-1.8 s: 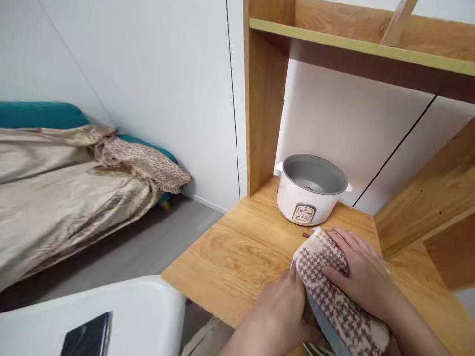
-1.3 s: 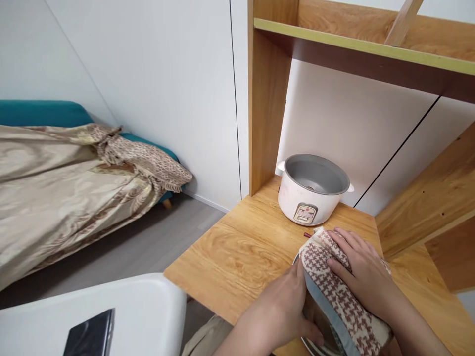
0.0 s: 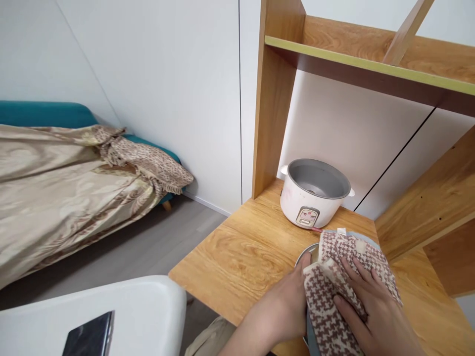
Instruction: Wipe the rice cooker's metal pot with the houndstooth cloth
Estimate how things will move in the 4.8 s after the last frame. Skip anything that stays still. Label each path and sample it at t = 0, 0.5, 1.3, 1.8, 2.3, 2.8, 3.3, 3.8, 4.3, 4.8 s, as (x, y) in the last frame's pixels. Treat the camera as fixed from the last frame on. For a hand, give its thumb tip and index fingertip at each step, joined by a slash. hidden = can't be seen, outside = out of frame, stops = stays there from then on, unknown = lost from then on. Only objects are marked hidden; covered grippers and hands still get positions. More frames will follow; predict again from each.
left hand: (331, 322)/(332, 260) (333, 315)/(325, 255) (306, 256)/(311, 248) (344, 349)/(333, 243) (344, 335)/(330, 240) (344, 349)/(328, 240) (341, 351)/(326, 244) stops
right hand: (337, 295)/(330, 267) (328, 307)/(333, 262) (340, 284)/(346, 251) (341, 284)/(348, 250) (357, 274)/(345, 249) (343, 290)/(339, 275) (344, 290)/(338, 278) (343, 285)/(335, 264) (346, 281)/(341, 256) (348, 277)/(354, 250)

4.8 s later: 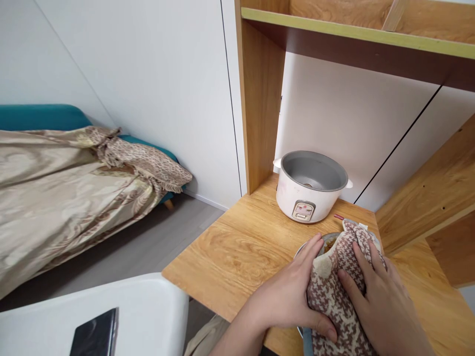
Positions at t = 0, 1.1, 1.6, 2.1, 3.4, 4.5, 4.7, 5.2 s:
left hand: (333, 351)/(320, 238) (336, 350)/(320, 238) (335, 348)/(319, 238) (334, 350)/(322, 239) (335, 347)/(320, 238) (334, 345)/(321, 238) (333, 342)/(321, 237) (329, 339)/(321, 237)
right hand: (345, 272)/(352, 244) (351, 270)/(356, 244) (346, 272)/(353, 245) (339, 280)/(348, 249) (345, 275)/(352, 247) (339, 280)/(347, 249) (333, 283)/(341, 250) (332, 281)/(340, 249)

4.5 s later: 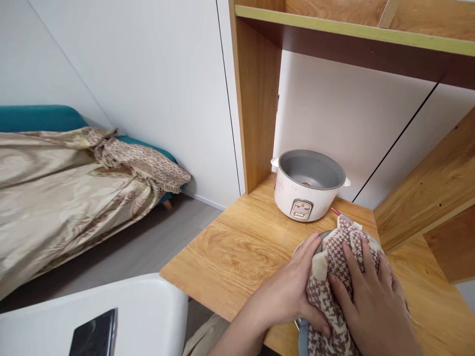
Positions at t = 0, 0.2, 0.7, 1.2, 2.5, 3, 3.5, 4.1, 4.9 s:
left hand: (331, 342)/(318, 236) (330, 339)/(318, 235) (326, 336)/(318, 235) (329, 341)/(316, 236) (327, 335)/(328, 238) (329, 347)/(328, 237) (334, 312)/(333, 245) (334, 347)/(330, 235) (333, 342)/(318, 238)
right hand: (336, 277)/(344, 246) (331, 280)/(338, 248) (329, 279)/(338, 247) (343, 264)/(353, 240) (343, 274)/(336, 246) (346, 271)/(344, 243) (334, 276)/(329, 245) (352, 265)/(357, 239) (370, 256)/(370, 244)

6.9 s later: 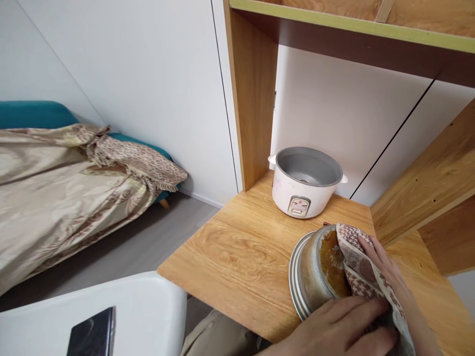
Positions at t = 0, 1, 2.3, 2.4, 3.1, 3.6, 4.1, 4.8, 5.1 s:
brown and white houndstooth cloth: (369, 279) (334, 291) (346, 290) (345, 290) (345, 288) (346, 284) (344, 287) stops
left hand: (378, 352)/(402, 322) (279, 261)/(287, 254) (339, 297)/(329, 240) (339, 300)/(328, 241) (337, 305)/(325, 238) (340, 310)/(326, 240) (338, 306)/(324, 236) (335, 301)/(326, 240) (334, 301)/(325, 238)
right hand: (363, 266)/(357, 239) (350, 260)/(357, 237) (344, 270)/(351, 240) (346, 267)/(352, 240) (349, 261)/(354, 239) (356, 257)/(355, 240) (346, 274)/(355, 238) (353, 265)/(363, 240) (354, 259)/(368, 241)

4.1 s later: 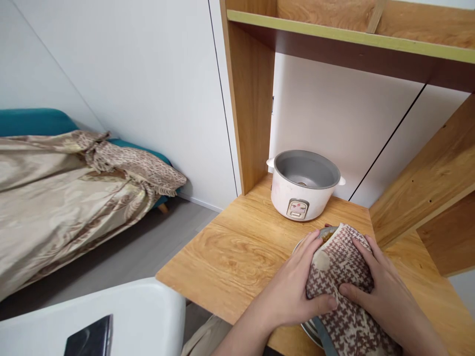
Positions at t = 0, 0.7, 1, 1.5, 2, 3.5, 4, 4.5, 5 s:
right hand: (346, 276)/(354, 240) (352, 267)/(362, 242) (353, 260)/(367, 243) (356, 262)/(366, 248) (355, 261)/(367, 246) (347, 265)/(351, 243) (344, 265)/(349, 243) (341, 267)/(337, 246) (344, 266)/(343, 250)

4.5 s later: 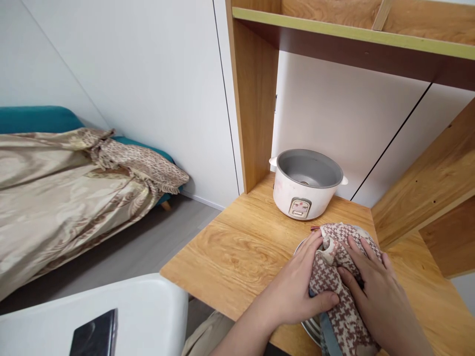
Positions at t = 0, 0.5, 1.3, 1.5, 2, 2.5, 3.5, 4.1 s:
right hand: (343, 266)/(339, 245) (346, 266)/(345, 249) (344, 265)/(343, 244) (345, 262)/(350, 243) (346, 262)/(348, 248) (348, 260)/(348, 256) (347, 260)/(347, 248) (347, 259)/(348, 249)

